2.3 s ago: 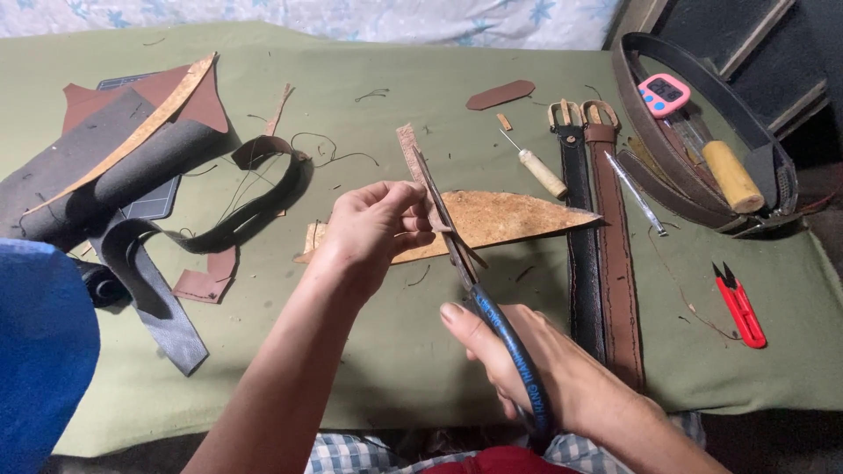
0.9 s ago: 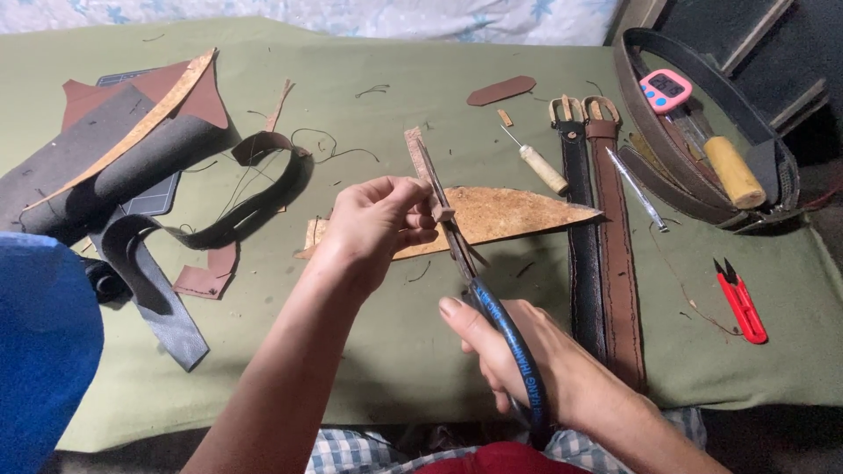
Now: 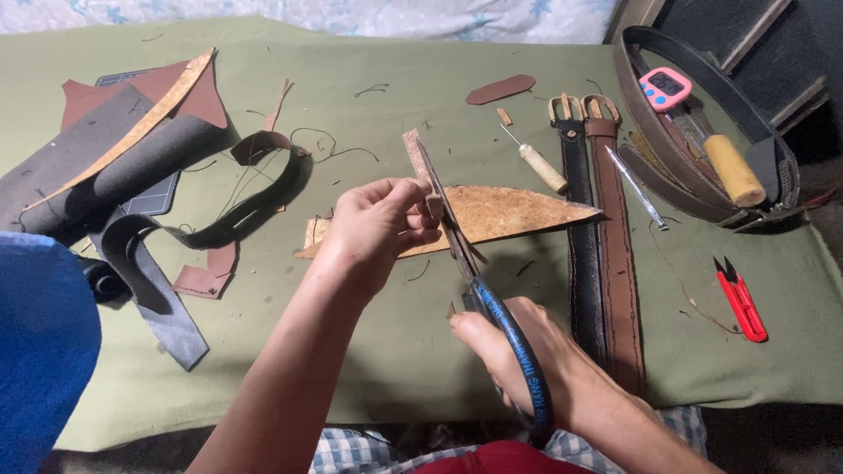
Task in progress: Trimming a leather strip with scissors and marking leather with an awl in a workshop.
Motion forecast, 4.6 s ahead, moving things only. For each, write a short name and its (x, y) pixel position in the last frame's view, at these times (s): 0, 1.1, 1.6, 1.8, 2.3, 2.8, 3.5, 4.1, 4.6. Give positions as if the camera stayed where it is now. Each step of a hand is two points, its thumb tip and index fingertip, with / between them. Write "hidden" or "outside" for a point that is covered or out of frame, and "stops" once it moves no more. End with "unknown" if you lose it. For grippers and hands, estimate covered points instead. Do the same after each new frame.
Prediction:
left hand: (424, 186)/(430, 196) (414, 172)/(421, 189) (413, 167)/(421, 181) (413, 158)/(423, 178) (432, 175)/(430, 190) (437, 200)/(416, 173) (437, 203)/(427, 176) (429, 191)/(424, 180) (419, 188)/(396, 185)
right hand: (454, 315)/(499, 370) (450, 322)/(494, 362) (453, 318)/(506, 337) (452, 318)/(502, 342) (451, 308)/(501, 336) (452, 307)/(499, 351) (450, 307)/(494, 356) stops

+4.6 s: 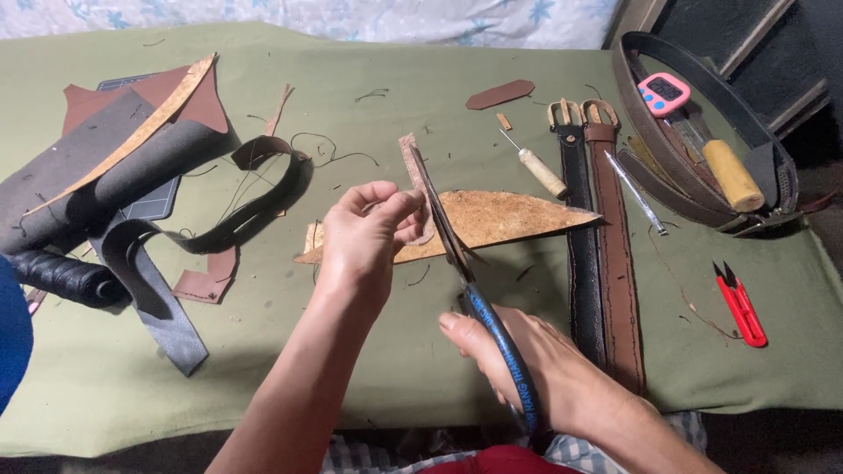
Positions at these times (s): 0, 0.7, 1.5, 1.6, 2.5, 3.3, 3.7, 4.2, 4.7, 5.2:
left hand: (419, 194)/(396, 191) (408, 201)/(369, 207) (407, 203)/(372, 208) (407, 207)/(386, 209) (411, 190)/(416, 202) (418, 188)/(425, 197) (419, 185)/(430, 197) (424, 188)/(426, 201) (421, 203)/(429, 208) (413, 187)/(422, 193)
right hand: (445, 315)/(495, 363) (441, 324)/(495, 353) (447, 327)/(498, 350) (445, 327)/(496, 353) (441, 320)/(494, 359) (442, 315)/(496, 343) (445, 314)/(498, 344) (440, 310)/(485, 367) (440, 317)/(493, 340) (441, 314)/(495, 341)

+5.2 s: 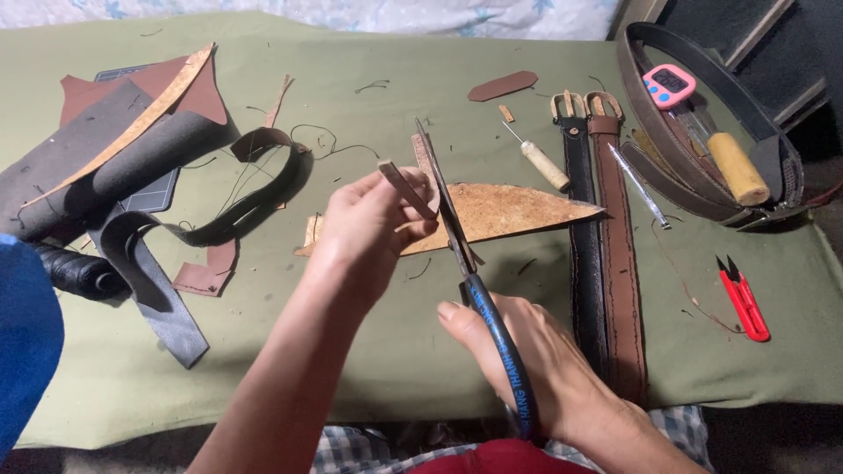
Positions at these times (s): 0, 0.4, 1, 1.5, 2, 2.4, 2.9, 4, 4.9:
narrow brown leather strip: (418, 198) (417, 190) (424, 190) (422, 190) (407, 204) (416, 208) (417, 227) (396, 212) (428, 245)
right hand: (444, 307)/(498, 334) (441, 304)/(489, 353) (446, 308)/(498, 339) (441, 309)/(501, 336) (440, 306)/(498, 339) (447, 313)/(504, 342) (446, 315)/(500, 342) (444, 320)/(503, 349) (442, 313)/(481, 367)

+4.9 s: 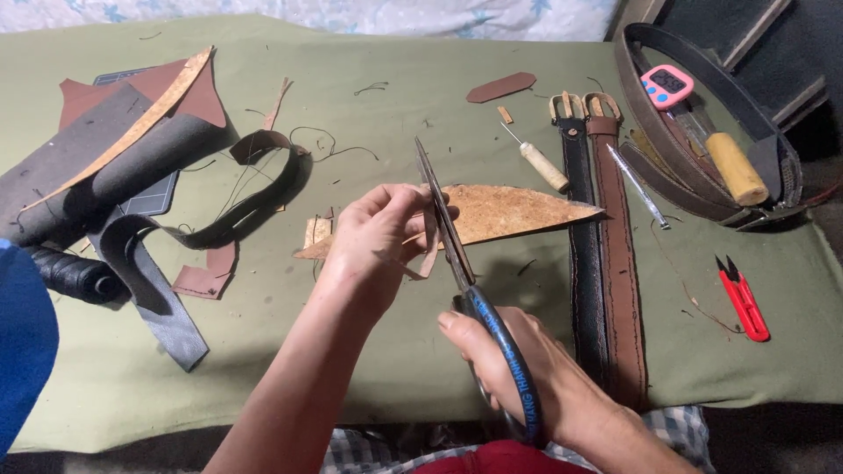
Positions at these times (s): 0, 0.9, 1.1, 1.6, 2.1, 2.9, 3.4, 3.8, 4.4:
large black-handled scissors: (468, 284) (460, 268) (482, 240) (486, 250) (493, 263) stops
narrow brown leather strip: (428, 248) (360, 219) (365, 171) (373, 168) (421, 188) (599, 89) (418, 167) (475, 176) (509, 206)
thin leather offcut sliver: hidden (417, 243) (375, 230) (380, 237) (391, 248) (394, 259) (387, 187) (363, 154) (253, 142)
left hand: (426, 188)/(422, 203) (377, 184)/(370, 188) (336, 150)/(330, 164) (333, 141)/(329, 150) (365, 144)/(362, 155) (363, 214)/(356, 191) (354, 167)/(359, 150) (363, 156)/(378, 149) (207, 80)/(203, 90)
right hand: (442, 316)/(481, 371) (435, 291)/(462, 347) (464, 253)/(491, 298) (490, 249)/(512, 243) (432, 195)/(432, 206) (594, 108)/(598, 108) (436, 192)/(431, 191) (477, 196)/(478, 199) (513, 228)/(509, 227)

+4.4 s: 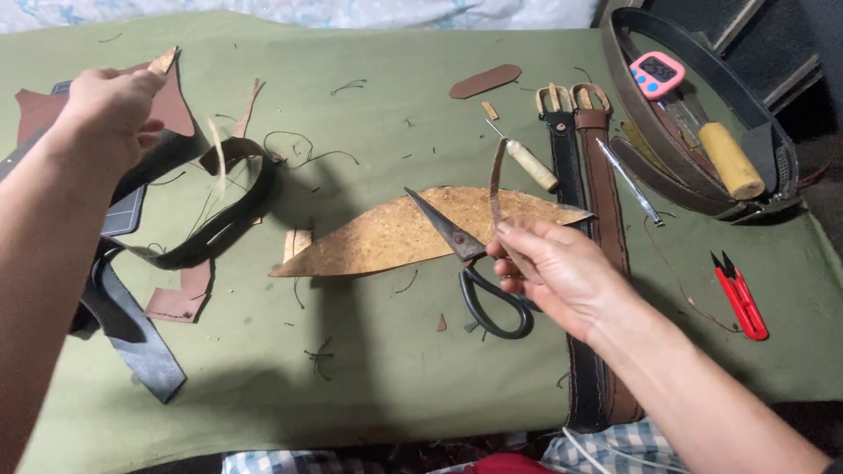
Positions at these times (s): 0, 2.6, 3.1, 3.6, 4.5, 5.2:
narrow brown leather strip: (497, 211) hidden (608, 62) (412, 250) (399, 250) (381, 202)
left hand: (169, 84)/(166, 94) (367, 285)/(360, 264) (367, 286)/(359, 264) (413, 247)/(392, 227) (353, 257)/(363, 230) (291, 200)/(298, 185)

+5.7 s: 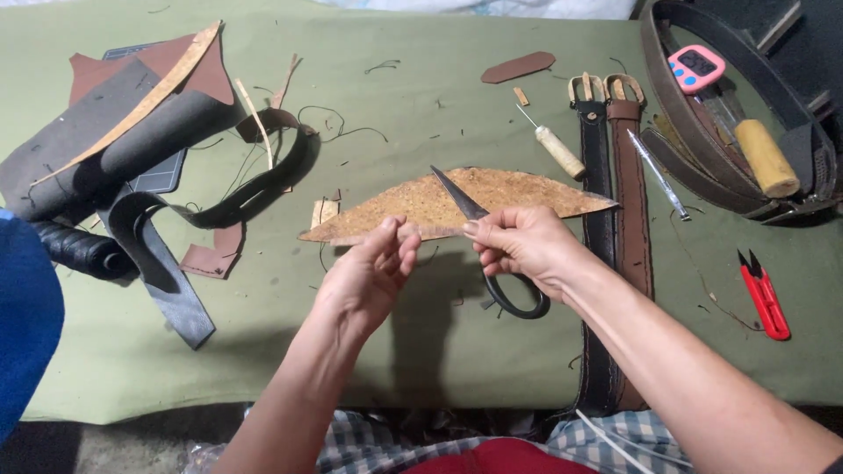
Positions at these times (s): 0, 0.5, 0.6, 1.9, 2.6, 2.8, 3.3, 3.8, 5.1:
large black-handled scissors: (501, 258) (501, 258) (501, 258) (512, 232) (646, 208) (647, 213) (650, 244) (650, 244) hidden
narrow brown leather strip: (415, 234) (357, 209) (351, 203) hidden (409, 213) stops
awl with pale wooden handle: (555, 147) (555, 147) (555, 147) (555, 147) (555, 147) (555, 147) (549, 143) (553, 101) (492, 169)
left hand: (394, 221)/(403, 220) (395, 203)/(398, 203) (393, 197)/(394, 197) (433, 209)/(431, 208) (436, 235)/(442, 212) (443, 237)/(441, 210) (446, 247)/(443, 212) (447, 248)/(444, 212) (458, 249)/(448, 212)
right hand: (467, 227)/(471, 233) (461, 217)/(467, 224) (473, 226)/(483, 228) (522, 272)/(528, 228) (648, 248)/(669, 214) (651, 252)/(669, 222) (554, 164)/(564, 146) (562, 135)/(566, 121) (485, 164)/(488, 169)

